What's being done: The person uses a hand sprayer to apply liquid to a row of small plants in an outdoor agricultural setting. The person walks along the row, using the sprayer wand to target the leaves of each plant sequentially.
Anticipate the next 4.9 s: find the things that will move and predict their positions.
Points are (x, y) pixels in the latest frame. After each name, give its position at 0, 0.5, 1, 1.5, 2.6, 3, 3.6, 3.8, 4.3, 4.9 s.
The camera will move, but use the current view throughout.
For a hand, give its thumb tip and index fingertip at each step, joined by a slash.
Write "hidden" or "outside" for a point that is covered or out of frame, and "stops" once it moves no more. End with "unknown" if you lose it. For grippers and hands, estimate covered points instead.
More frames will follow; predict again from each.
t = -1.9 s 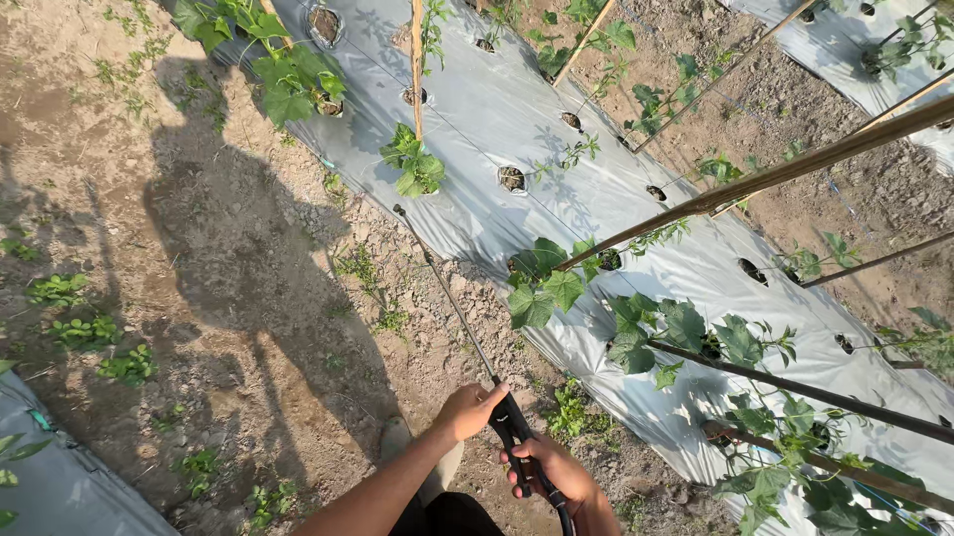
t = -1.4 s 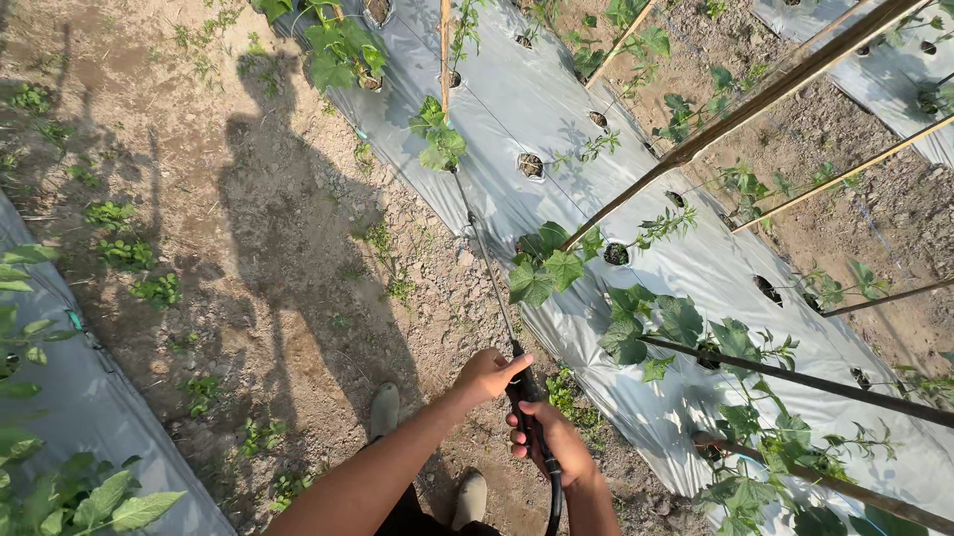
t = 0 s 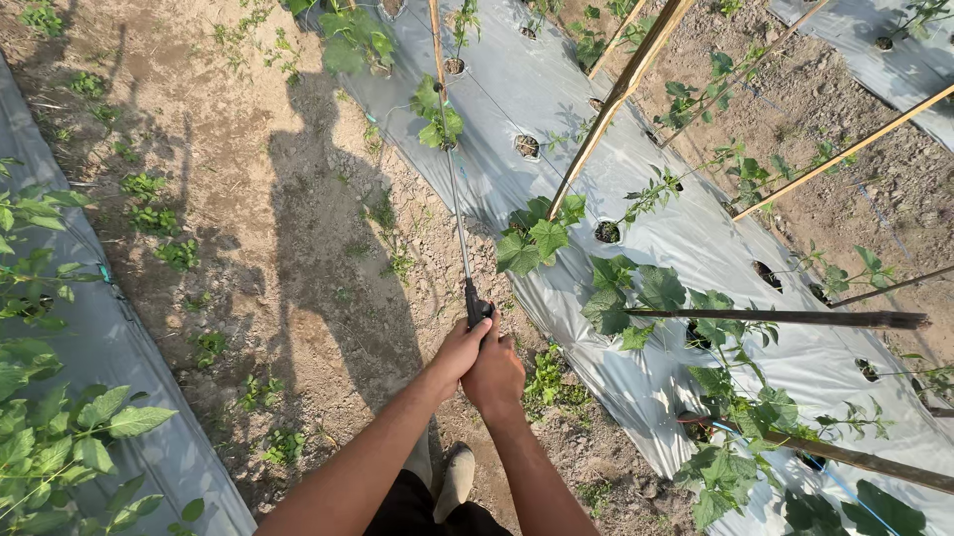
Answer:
black-handled sprayer wand with hose: (471, 295) (489, 297) (528, 260) (592, 233) (586, 189) (592, 167) (583, 182) (570, 186) stops
left hand: (486, 323)/(489, 319) (492, 327)/(497, 322) (530, 293)/(528, 277) (556, 297)/(551, 268) (502, 286)/(517, 264) (537, 227)/(528, 225) (571, 206)/(563, 189) (569, 211)/(559, 197) (564, 215)/(556, 211) (561, 215)/(555, 209)
right hand: (466, 363)/(504, 311) (477, 349)/(516, 321) (526, 290)/(511, 298) (578, 256)/(562, 260) (576, 203)/(567, 202) (573, 194)/(567, 194) (556, 220)/(578, 215) (547, 222)/(576, 213) (554, 220)/(587, 209) (544, 219)/(574, 208)

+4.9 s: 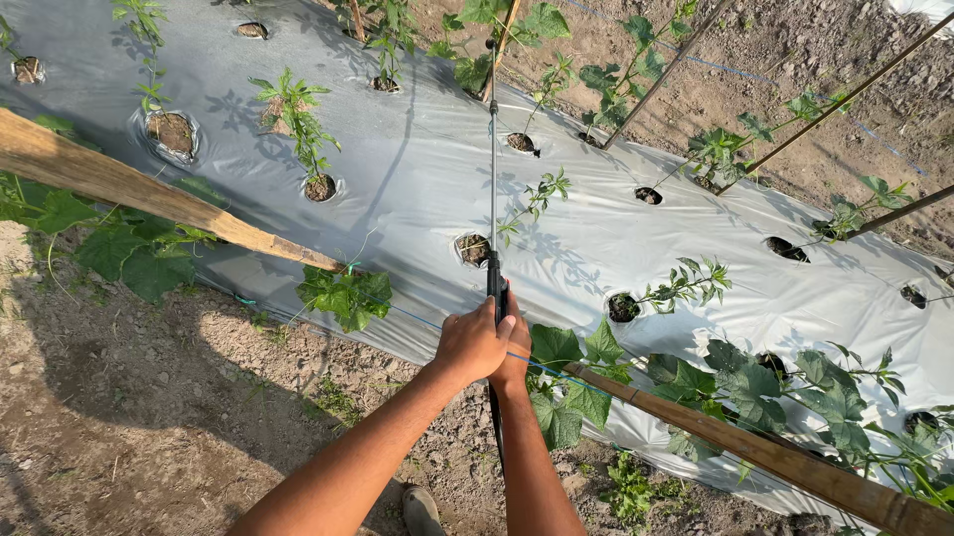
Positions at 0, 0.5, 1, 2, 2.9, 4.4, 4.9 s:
black-handled sprayer wand with hose: (493, 268) (500, 291) (495, 319) (487, 475) (529, 504) (445, 422) (446, 462)
left hand: (510, 321)/(493, 303) (483, 367)/(476, 344) (473, 409)/(449, 393) (497, 526)/(472, 491) (542, 526)/(534, 516) (449, 453)/(444, 447) (468, 459)/(496, 472)
right hand: (485, 317)/(512, 287) (498, 318)/(490, 332) (494, 353)/(491, 360) outside outside (462, 463)/(452, 481) (482, 527)/(483, 475)

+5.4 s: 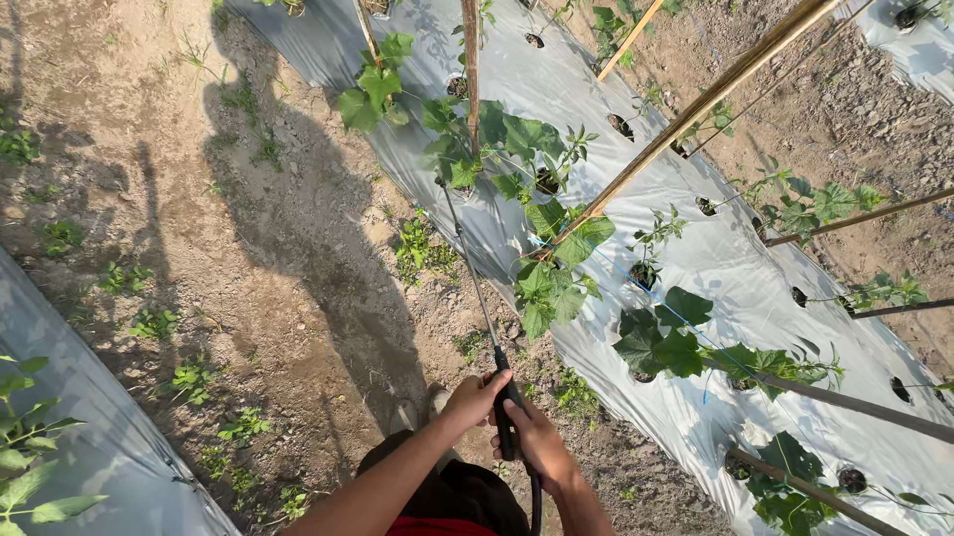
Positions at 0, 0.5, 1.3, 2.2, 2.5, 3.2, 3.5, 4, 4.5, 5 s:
black-handled sprayer wand with hose: (502, 365) (496, 373) (501, 344) (519, 394) (563, 417) (544, 418) (519, 400) (518, 325) (508, 257) (513, 229)
left hand: (507, 374)/(499, 404) (496, 385)/(481, 398) (497, 367)/(490, 356) (517, 444)/(497, 429) (565, 478)/(539, 456) (567, 466)/(568, 435) (540, 438)/(548, 395) (533, 338)/(547, 316) (517, 268)/(541, 246) (523, 238)/(548, 214)
right hand: (507, 402)/(495, 403) (506, 408)/(485, 410) (513, 377)/(493, 385) (541, 441)/(516, 445) (591, 468)/(564, 447) (563, 466)/(559, 433) (543, 466)/(567, 419) (541, 410)/(571, 339) (537, 331)/(551, 256) (550, 294)/(558, 227)

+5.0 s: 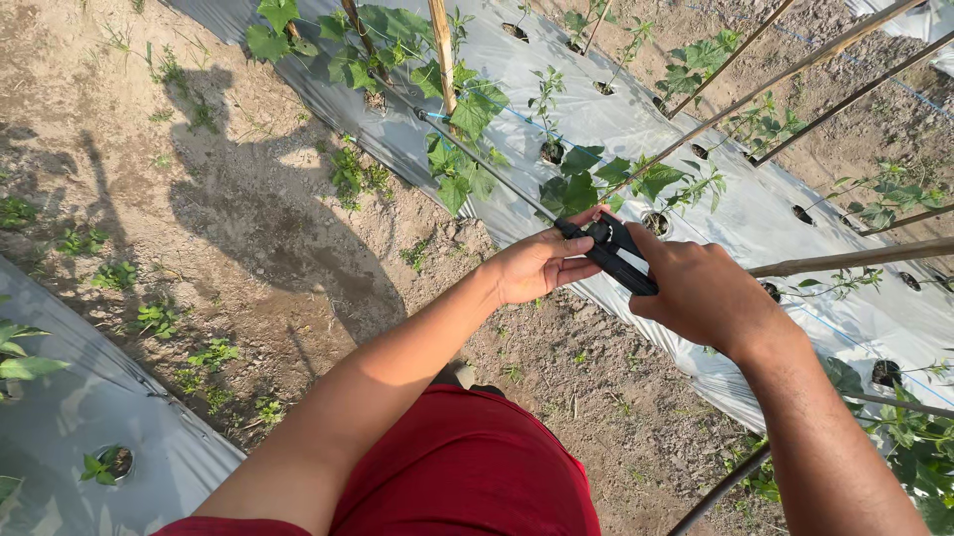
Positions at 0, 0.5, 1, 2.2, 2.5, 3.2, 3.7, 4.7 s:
black-handled sprayer wand with hose: (574, 234) (573, 231) (573, 228) (522, 245) (510, 271) (538, 363) (578, 459) (520, 163)
left hand: (584, 240)/(600, 208) (584, 238)/(604, 211) (583, 236)/(605, 211) (534, 253)/(547, 230) (526, 282)/(531, 261) (552, 378)/(566, 352) (590, 486)/(607, 468) (535, 189)/(519, 189)
right hand: (637, 303)/(631, 228) (634, 304)/(632, 228) (627, 306)/(635, 231) (559, 312)/(579, 246) (536, 328)/(558, 277) (556, 419)/(588, 408) (577, 525)/(616, 506) (499, 195)/(500, 210)

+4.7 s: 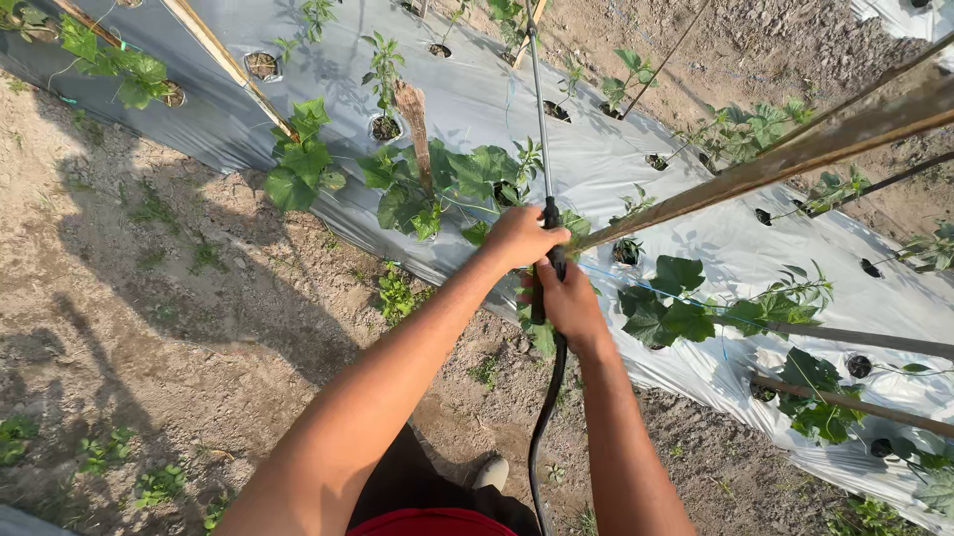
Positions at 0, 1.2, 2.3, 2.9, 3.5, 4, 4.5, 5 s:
black-handled sprayer wand with hose: (552, 217) (503, 168) (530, 167) (525, 180) (489, 153) (482, 134) (474, 123) (487, 131)
left hand: (570, 242)/(549, 239) (513, 229)/(485, 201) (501, 243)/(485, 222) (499, 227)/(485, 216) (492, 212)/(474, 194) (490, 263)/(482, 246) (489, 223)/(467, 203) (477, 220)/(457, 202)
right hand: (541, 260)/(539, 270) (516, 184)/(494, 183) (529, 177)/(509, 179) (512, 207)/(535, 211) (483, 173)/(482, 190) (486, 144)/(468, 148) (483, 132)/(460, 138) (489, 140)/(473, 151)

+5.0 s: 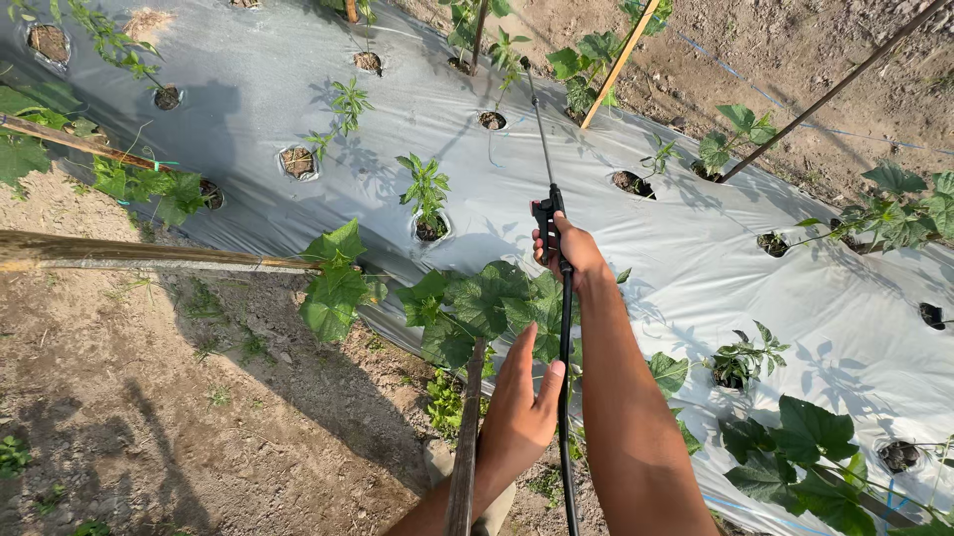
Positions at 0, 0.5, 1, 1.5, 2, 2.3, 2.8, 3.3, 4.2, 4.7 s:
black-handled sprayer wand with hose: (556, 201) (555, 190) (566, 193) (574, 204) (588, 208) (598, 227) (574, 234) (511, 281) (415, 532) (613, 346)
left hand: (558, 365)/(529, 325) (552, 368)/(524, 328) (550, 369)/(522, 331) (549, 366)/(520, 327) (549, 363)/(520, 325) (550, 366)/(518, 325) (544, 351)/(514, 309) (473, 420)/(440, 358) outside (567, 446)/(570, 381)
right hand: (558, 213)/(540, 222) (561, 206)/(542, 217) (566, 216)/(553, 225) (571, 235)/(592, 232) (583, 249)/(592, 246) (587, 262)/(592, 269) (561, 288)/(549, 289) (497, 345)/(481, 337) outside (583, 420)/(562, 398)

